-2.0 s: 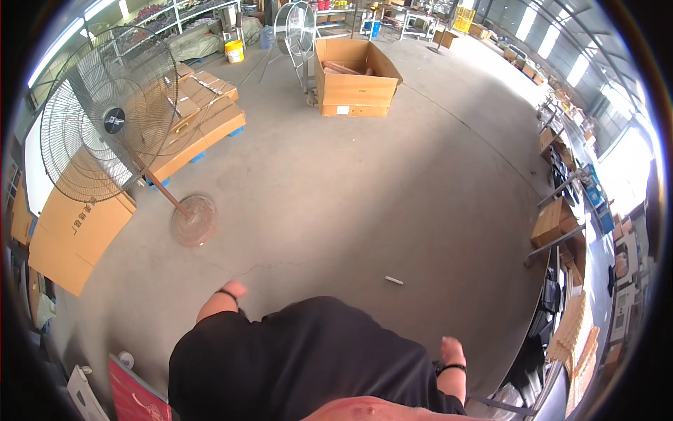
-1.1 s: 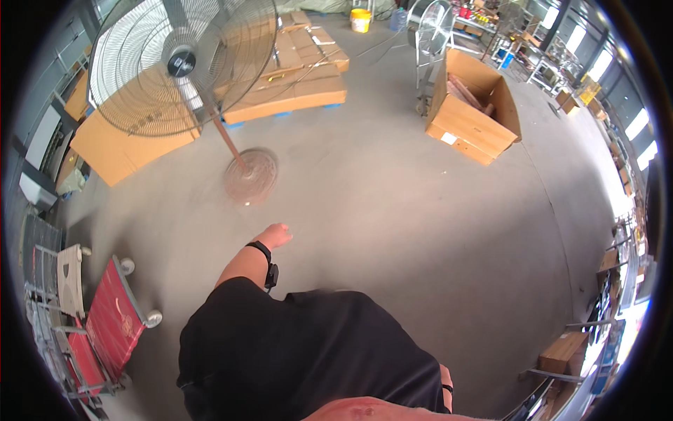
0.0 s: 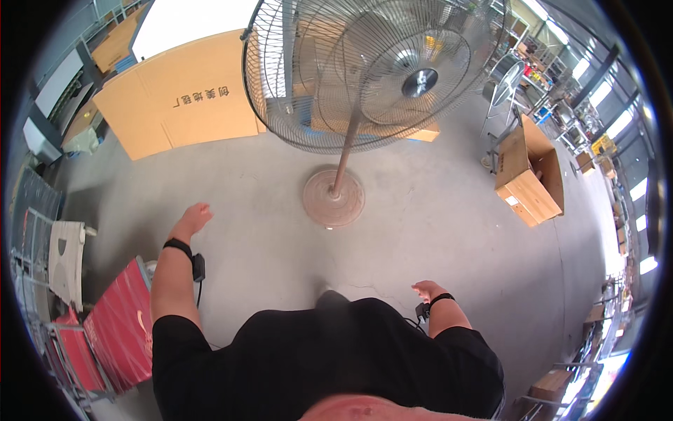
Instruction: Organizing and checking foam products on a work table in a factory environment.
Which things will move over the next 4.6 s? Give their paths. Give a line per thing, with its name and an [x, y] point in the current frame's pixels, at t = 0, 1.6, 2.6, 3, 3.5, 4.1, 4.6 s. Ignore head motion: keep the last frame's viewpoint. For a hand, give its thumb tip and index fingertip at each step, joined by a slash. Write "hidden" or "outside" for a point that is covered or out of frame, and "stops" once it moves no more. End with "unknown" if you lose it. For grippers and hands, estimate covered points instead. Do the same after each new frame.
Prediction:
large brown pedestal fan: [368, 95] [388, 81] [380, 83] [374, 75] [378, 78] [367, 80] [367, 80]
left hand: [212, 216]/[208, 210] [374, 113]/[377, 112] [358, 113]/[361, 114] [360, 107]/[364, 107] [369, 114]/[377, 117] [283, 116]/[287, 118] [279, 184]/[286, 184]
right hand: [412, 290]/[414, 292] [284, 164]/[294, 175] [358, 112]/[360, 120] [350, 107]/[354, 119] [241, 156]/[239, 173] [156, 232]/[154, 243] [178, 330]/[180, 341]

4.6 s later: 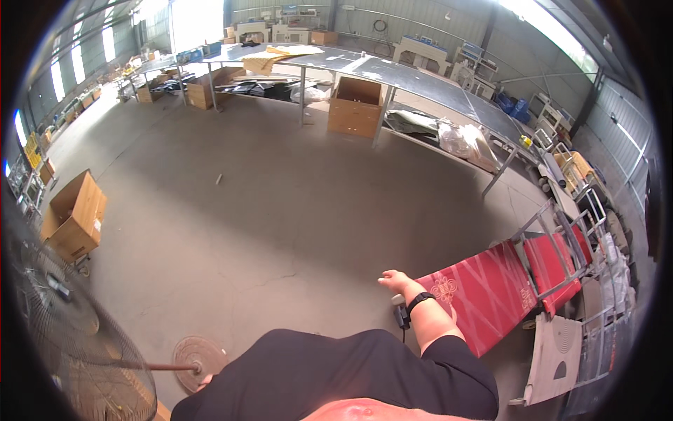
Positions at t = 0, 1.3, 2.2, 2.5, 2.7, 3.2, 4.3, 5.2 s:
small white plastic film roll: [363, 55] [363, 55] [363, 55] [363, 55] [363, 55] [363, 55] [363, 59] [349, 53]
left hand: [223, 382]/[218, 379] [276, 128]/[271, 130] [253, 114]/[250, 117] [254, 63]/[251, 63] [271, 32]/[269, 31] [326, 27]/[327, 27] [360, 59]/[362, 60] [352, 50]/[349, 52]
right hand: [379, 281]/[386, 273] [381, 119]/[387, 123] [361, 78]/[368, 78] [362, 80]/[370, 81] [371, 77]/[379, 80] [374, 79]/[387, 81] [374, 80]/[387, 81] [376, 86]/[387, 81]

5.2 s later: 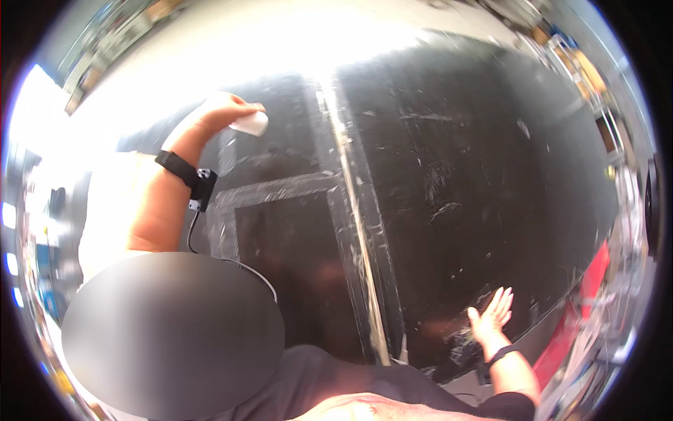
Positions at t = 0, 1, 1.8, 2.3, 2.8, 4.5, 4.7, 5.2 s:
small white plastic film roll: [250, 123] [248, 375] stops
cream-yellow slotted foam mat: [117, 271] [117, 271] [156, 282] [155, 287] [150, 304] [146, 298] [146, 291] [144, 293]
left hand: [258, 111]/[250, 117] [241, 397]/[241, 388] [139, 378]/[147, 372] [137, 393]/[151, 387] [133, 390]/[124, 384] [113, 362]/[112, 359] [111, 351]/[112, 348] [115, 368]/[114, 367]
right hand: [472, 313]/[504, 288] [301, 378]/[301, 364] [129, 288]/[142, 281] [118, 279]/[130, 268] [143, 362]/[144, 349] [156, 392]/[155, 390] [139, 383]/[135, 379] [150, 387]/[145, 380]

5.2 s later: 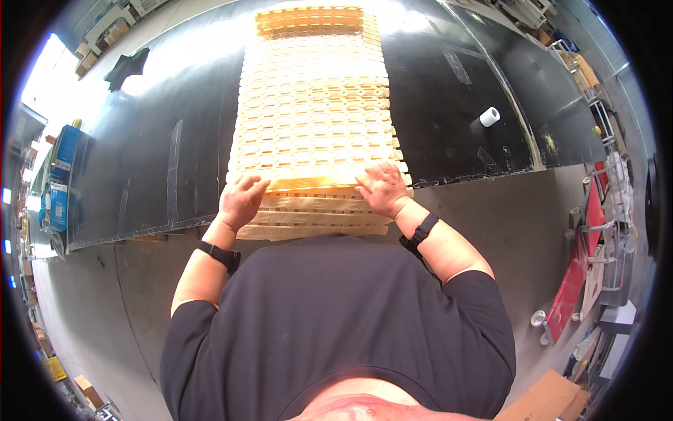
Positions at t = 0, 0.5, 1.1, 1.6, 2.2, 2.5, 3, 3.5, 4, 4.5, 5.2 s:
cream-yellow slotted foam mat: [316, 116] [313, 115] [323, 88] [329, 83] [329, 67] [327, 62] [328, 50] [326, 69] [320, 130] [320, 110] [316, 151]
left hand: [261, 192]/[268, 183] [268, 167]/[263, 170] [271, 157]/[267, 148] [279, 143]/[271, 128] [285, 125]/[284, 113] [287, 111]/[279, 95] [300, 57]/[283, 46] [282, 122]/[282, 100] [311, 176]/[294, 146] [284, 146]/[286, 116] [249, 201]/[236, 186]
right hand: [356, 192]/[357, 176] [362, 157]/[365, 156] [356, 146]/[359, 143] [348, 135]/[353, 134] [354, 120]/[350, 114] [337, 125]/[338, 96] [350, 85]/[338, 64] [355, 101]/[351, 98] [380, 176]/[370, 141] [384, 141]/[382, 118] [394, 186]/[391, 159]

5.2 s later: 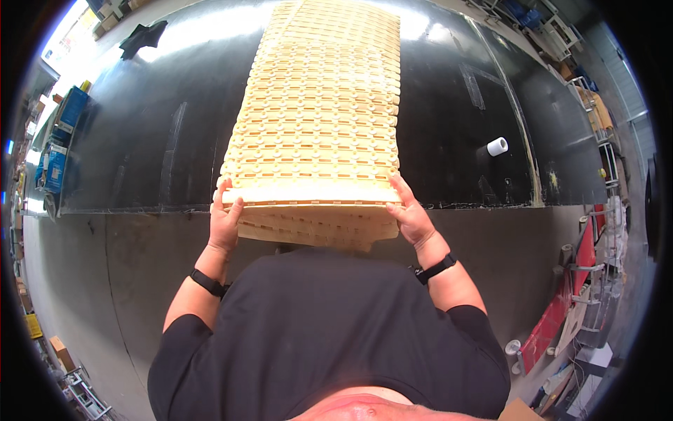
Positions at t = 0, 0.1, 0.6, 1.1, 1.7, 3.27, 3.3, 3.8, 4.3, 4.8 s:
small white plastic film roll: [497, 146] [497, 146] [497, 146] [497, 146] [497, 146] [450, 126] [439, 129] [331, 154] [333, 154] [331, 148]
cream-yellow slotted foam mat: [313, 158] [313, 160] [328, 126] [325, 117] [319, 150] [329, 155] [329, 158] [317, 167] stops
left hand: [240, 197]/[230, 180] [242, 198]/[230, 180] [297, 121]/[285, 98] [297, 143]/[303, 108] [314, 182]/[310, 147] [288, 188]/[299, 145] [289, 187]/[299, 144] [306, 150]/[309, 115] [321, 146]/[334, 126] [320, 133]/[328, 119]
right hand: [387, 205]/[389, 177] [386, 200]/[388, 174] [391, 150]/[398, 136] [387, 126]/[393, 126] [406, 139]/[398, 139] [451, 140]/[458, 126] [437, 144]/[446, 126] [343, 156]/[341, 154] [345, 164]/[342, 157] [337, 162]/[339, 153]

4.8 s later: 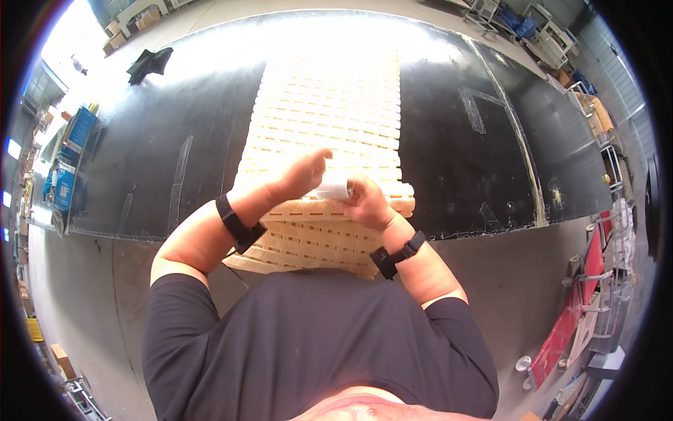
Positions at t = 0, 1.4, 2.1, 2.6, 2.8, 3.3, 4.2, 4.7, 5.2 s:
small white plastic film roll: [333, 186] [332, 169] [321, 149] [318, 150] [323, 155] [335, 161] [329, 168] [339, 167] [319, 159]
left hand: [323, 173]/[330, 159] [319, 165]/[329, 146] [315, 152]/[320, 154] [304, 161]/[313, 143] [317, 164]/[327, 143] [319, 170]/[330, 150] [312, 174]/[325, 158] [332, 161]/[331, 158] [309, 162]/[315, 151]
right hand: [339, 200]/[341, 191] [340, 176]/[342, 173] [336, 187]/[337, 186] [328, 195]/[328, 196] [326, 196]/[327, 195] [331, 161]/[342, 163] [342, 171]/[336, 181] [342, 167]/[340, 173] [339, 165]/[340, 169]

